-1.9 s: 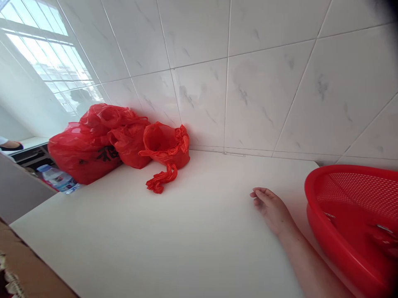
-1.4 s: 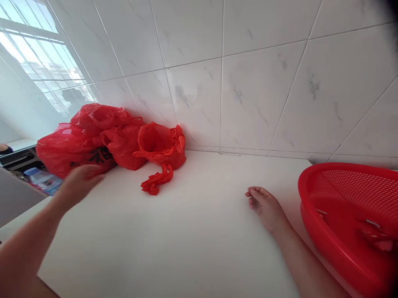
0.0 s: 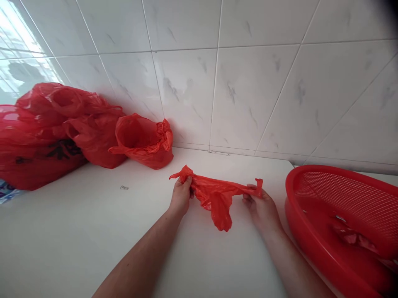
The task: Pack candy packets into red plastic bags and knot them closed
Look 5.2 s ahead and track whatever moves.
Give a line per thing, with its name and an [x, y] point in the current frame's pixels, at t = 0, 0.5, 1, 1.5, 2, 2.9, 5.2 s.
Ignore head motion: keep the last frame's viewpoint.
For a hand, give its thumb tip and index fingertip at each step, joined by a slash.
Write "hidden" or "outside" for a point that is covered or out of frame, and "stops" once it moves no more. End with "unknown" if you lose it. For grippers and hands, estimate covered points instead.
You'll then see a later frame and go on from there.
red plastic bag being packed: [216, 197] [218, 189] [213, 173] [240, 187] [218, 197] [213, 194] [225, 203]
left hand: [191, 176]/[191, 182] [189, 175]/[195, 177] [186, 172]/[190, 170] [220, 201]/[232, 198] [202, 183]/[200, 186] [203, 185]/[207, 185] [198, 181]/[198, 182]

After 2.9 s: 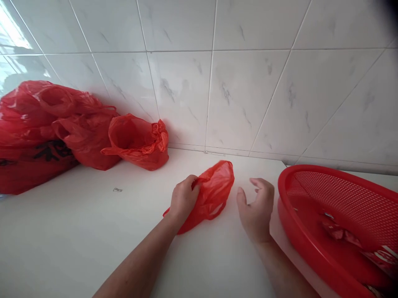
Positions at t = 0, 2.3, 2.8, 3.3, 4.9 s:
red plastic bag being packed: [208, 195] [221, 203] [220, 206] [220, 206] [218, 201]
handful of red candy packets: [384, 257] [384, 257] [359, 255] [335, 236] [220, 197]
handful of small red candy packets: [339, 233] [339, 233] [339, 233] [339, 233] [282, 215]
left hand: [198, 185]/[202, 185] [193, 182]/[193, 182] stops
right hand: [239, 189]/[246, 181] [378, 226]/[373, 207] [320, 230]/[303, 208] [347, 258]/[326, 236] [285, 227]/[281, 223]

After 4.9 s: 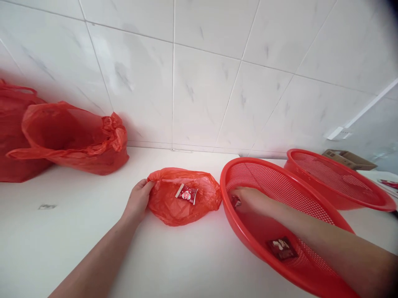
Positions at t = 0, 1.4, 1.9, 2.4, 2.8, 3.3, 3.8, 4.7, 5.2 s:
red plastic bag being packed: [183, 199] [181, 197] [182, 197] [182, 197] [180, 198] [182, 197] [188, 160] [175, 221] [183, 211]
handful of small red candy packets: [236, 200] [168, 193] [168, 193] [168, 193] [168, 193] [168, 193] hidden hidden hidden
dark red candy packets: [282, 248] [282, 248] [278, 232] [275, 219] [224, 213] [171, 208] hidden hidden hidden
left hand: [158, 182]/[157, 184] [157, 181]/[155, 186] [156, 182]/[155, 186] [155, 182]/[155, 187] [155, 182]/[154, 187] [149, 179]/[146, 179] [134, 146]/[134, 157] [127, 206]/[135, 169] [177, 204]/[175, 203]

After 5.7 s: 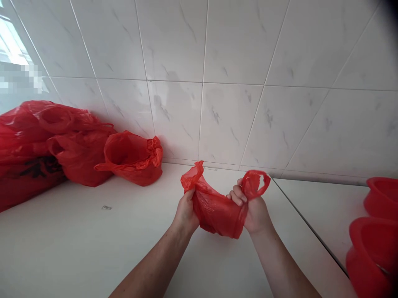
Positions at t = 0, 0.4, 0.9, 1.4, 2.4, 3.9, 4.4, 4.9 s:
red plastic bag being packed: [219, 209] [215, 217] [218, 223] [215, 225] [218, 207] [226, 228] [223, 229] [219, 227]
right hand: [241, 185]/[240, 186] [206, 209]/[204, 199] [214, 203]/[210, 203] [215, 203]/[213, 196] [238, 191]/[236, 186] [218, 201]/[219, 206] [220, 207]/[218, 205] [221, 208]/[215, 208]

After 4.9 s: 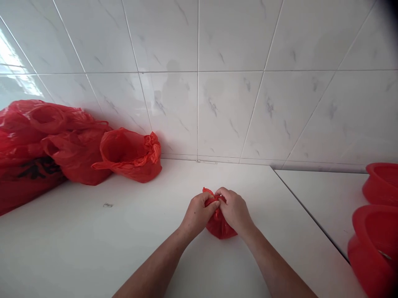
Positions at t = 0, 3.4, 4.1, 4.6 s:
open red bag holding spare bags: [130, 154] hidden [140, 153] [131, 154]
right hand: [221, 201]/[215, 202] [229, 193]/[228, 195] stops

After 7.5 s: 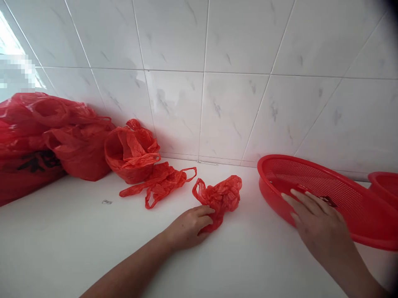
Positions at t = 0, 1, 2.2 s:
crumpled red plastic bag: [219, 197] [218, 224] [213, 191]
left hand: [205, 230]/[210, 230] [205, 212]/[207, 202] [179, 203]/[178, 196]

